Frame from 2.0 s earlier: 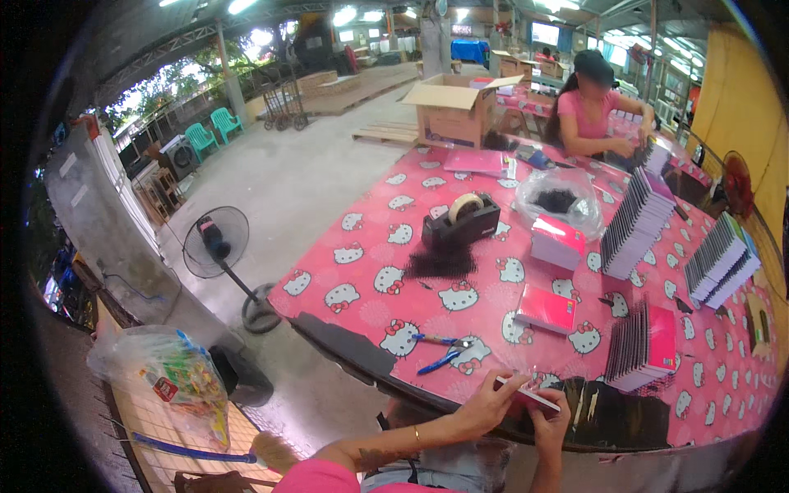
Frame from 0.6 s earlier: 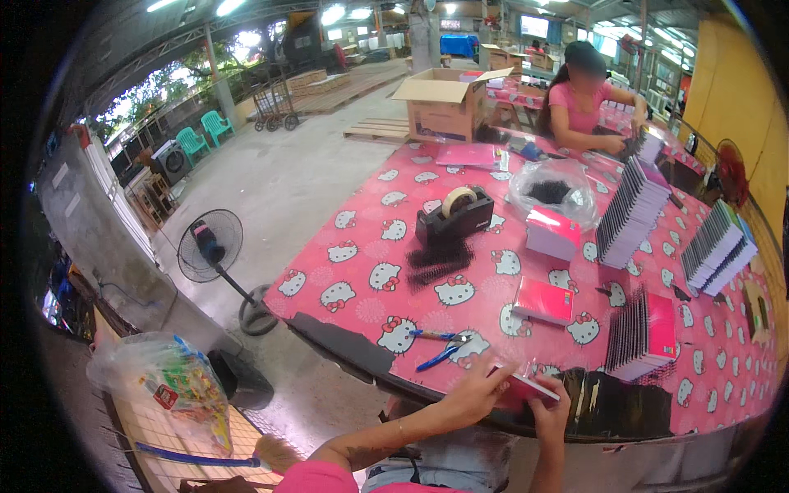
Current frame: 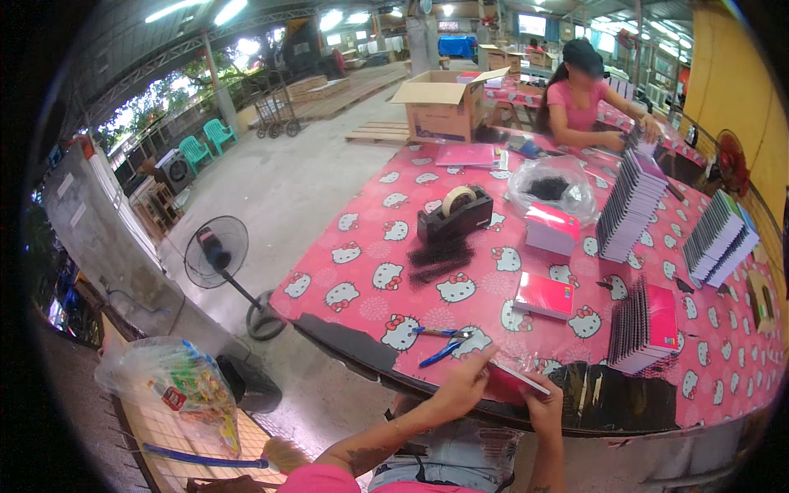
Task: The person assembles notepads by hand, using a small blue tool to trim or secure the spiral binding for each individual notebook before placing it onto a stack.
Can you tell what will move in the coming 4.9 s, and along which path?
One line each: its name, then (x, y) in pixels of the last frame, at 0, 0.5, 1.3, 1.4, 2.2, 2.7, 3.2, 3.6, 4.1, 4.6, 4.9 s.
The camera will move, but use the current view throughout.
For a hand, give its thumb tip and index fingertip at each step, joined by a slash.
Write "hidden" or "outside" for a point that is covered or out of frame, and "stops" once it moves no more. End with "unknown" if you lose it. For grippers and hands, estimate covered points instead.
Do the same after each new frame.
pink notebook: (515, 382) (511, 382) (511, 386) (511, 385) (513, 389) (514, 391) (525, 386) (525, 390) (532, 375) (539, 368) (513, 383)
black spiral coil: hidden (468, 358) (478, 362) (483, 363) (490, 362) (499, 364) (513, 362) (517, 378) (532, 361) (546, 361) hidden
left hand: (486, 374)/(495, 348) (470, 365)/(468, 353) (484, 372)/(487, 361) (487, 371)/(491, 360) (492, 371)/(495, 342) (502, 391)/(501, 345) (506, 411)/(511, 363) (514, 418)/(526, 371) (523, 436)/(543, 391) (538, 404)/(538, 360) (501, 373)/(514, 363)

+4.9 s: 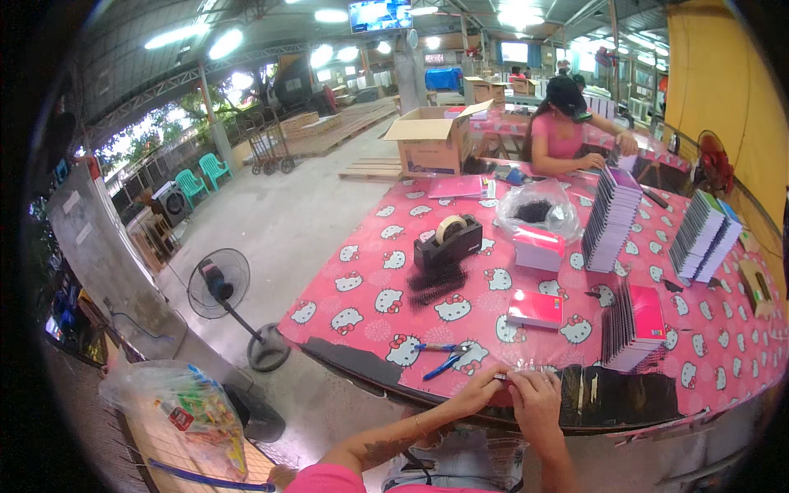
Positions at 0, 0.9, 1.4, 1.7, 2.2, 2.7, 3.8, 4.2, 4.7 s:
pink notebook: (512, 388) (507, 385) (506, 383) (504, 383) (657, 304) (647, 308) stops
pink notebook: (535, 308) (535, 308) (535, 308) (535, 308) (535, 308) (535, 308) (541, 301) (531, 390) (538, 388)
blue-handled pliers: (445, 356) (451, 349) (484, 386) (483, 375) (447, 349) (445, 348) (433, 349) stops
left hand: (500, 383)/(512, 372) (468, 359)/(467, 339) (478, 380)/(492, 390) (485, 384)/(484, 368) (455, 362)/(451, 339) (452, 363)/(447, 340) (521, 311)/(527, 300) (517, 380)/(524, 365) (516, 386)/(527, 366)
right hand: (512, 393)/(516, 374) (512, 372)/(514, 364) (510, 369)/(513, 362) (510, 371)/(513, 363) (672, 291)/(676, 279) (626, 322)/(643, 298) (538, 384)/(556, 357) (542, 385)/(559, 372) (535, 394)/(558, 374)

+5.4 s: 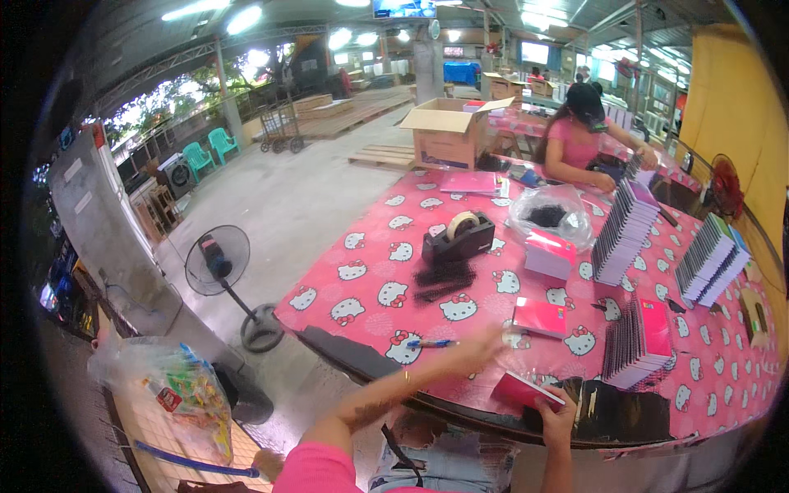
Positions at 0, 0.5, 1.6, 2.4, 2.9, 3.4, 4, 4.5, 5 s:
pink notebook: (526, 393) (525, 394) (525, 390) (511, 395) stops
black spiral coil: hidden (459, 307) (483, 318) (468, 371) (470, 371) (470, 370) (474, 377) stops
left hand: (505, 353)/(512, 330) (462, 300)/(464, 290) (497, 325)/(497, 308) (481, 386)/(481, 360) (478, 388)/(481, 375) (477, 384)/(476, 372) (478, 385)/(478, 373) stops
right hand: (535, 399)/(542, 390) (539, 399)/(546, 389) (537, 398)/(543, 389) (516, 405)/(518, 394) stops

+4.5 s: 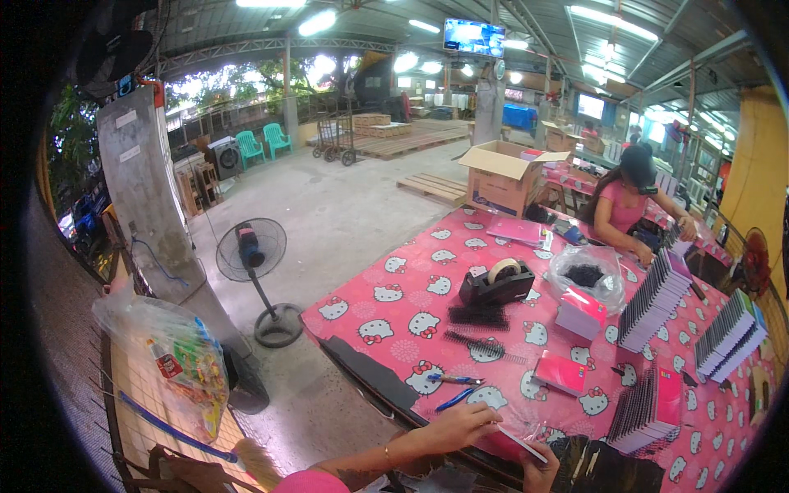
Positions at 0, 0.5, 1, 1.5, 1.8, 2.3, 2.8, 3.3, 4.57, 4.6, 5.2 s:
pink notebook: (517, 444) (516, 444) (517, 445) (518, 446) (517, 444) (524, 445) (515, 442) (527, 452) (496, 441) stops
black spiral coil: (491, 420) (491, 420) (495, 423) (501, 422) (505, 423) (514, 433) (519, 432) (528, 448) hidden hidden hidden
left hand: (496, 429)/(500, 419) (492, 429)/(496, 419) (497, 433)/(501, 422) (503, 462)/(506, 426) (499, 474)/(507, 439) (517, 446)/(524, 407) (496, 482)/(514, 446) (534, 449)/(547, 409) (530, 458)/(541, 447) stops
right hand: (524, 453)/(526, 446) (522, 453)/(525, 445) (523, 452)/(526, 443) (524, 450)/(530, 438) (525, 449)/(531, 439) (521, 451)/(524, 441) (523, 449)/(527, 439) (520, 452)/(523, 441) (524, 455)/(543, 430) (525, 456)/(544, 430) (548, 454)/(551, 445)

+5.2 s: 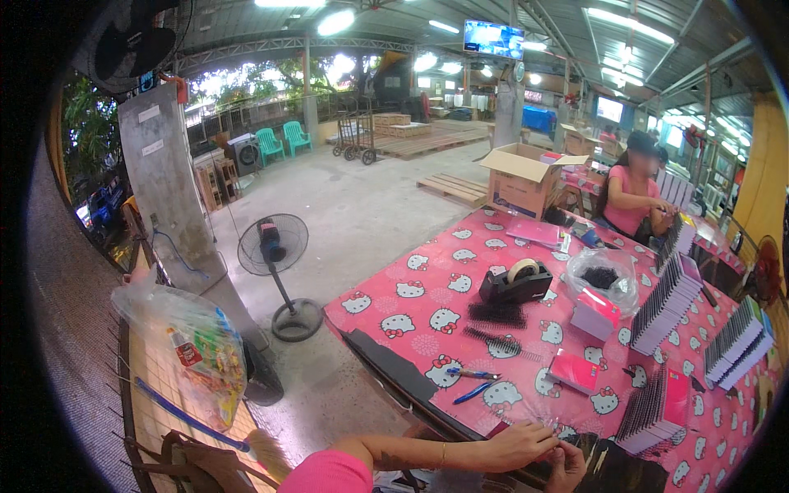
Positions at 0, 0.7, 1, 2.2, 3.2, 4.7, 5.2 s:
pink notebook: (512, 438) (512, 441) (512, 442) (574, 430) (708, 386) (676, 396) (679, 396)
left hand: (542, 454)/(553, 441) (541, 457)/(553, 445) (541, 459)/(557, 445) (562, 457)/(575, 437) (534, 446)/(544, 424) stops
right hand: (558, 450)/(562, 441) (560, 454)/(559, 447) (557, 455)/(556, 452) (553, 455)/(577, 438) (718, 396)/(733, 374) (657, 382)/(669, 376) (647, 393)/(673, 362)

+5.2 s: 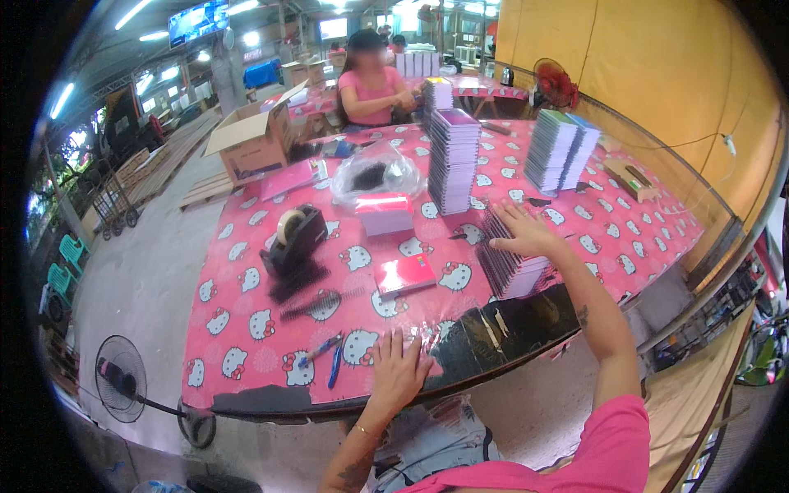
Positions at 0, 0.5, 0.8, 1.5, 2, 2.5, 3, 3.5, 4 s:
pink notebook: (406, 274) (406, 274) (407, 273) (437, 340) (424, 350) (424, 343) (425, 346) (427, 349) (427, 353)
black spiral coil: hidden hidden hidden (341, 295) (331, 296) (375, 338) (383, 338) (392, 341) (400, 343)
left hand: (429, 360)/(417, 338) (410, 296)/(409, 283) (413, 297)/(415, 285) (411, 341)/(409, 315) (355, 289)/(351, 279) (384, 344)/(382, 336) (389, 343)/(388, 329) (400, 346)/(392, 336) (414, 363)/(383, 336)
right hand: (491, 246)/(496, 204) (485, 242)/(496, 202) (486, 243)/(499, 199) (439, 344)/(440, 334) (433, 350)/(431, 340) stops

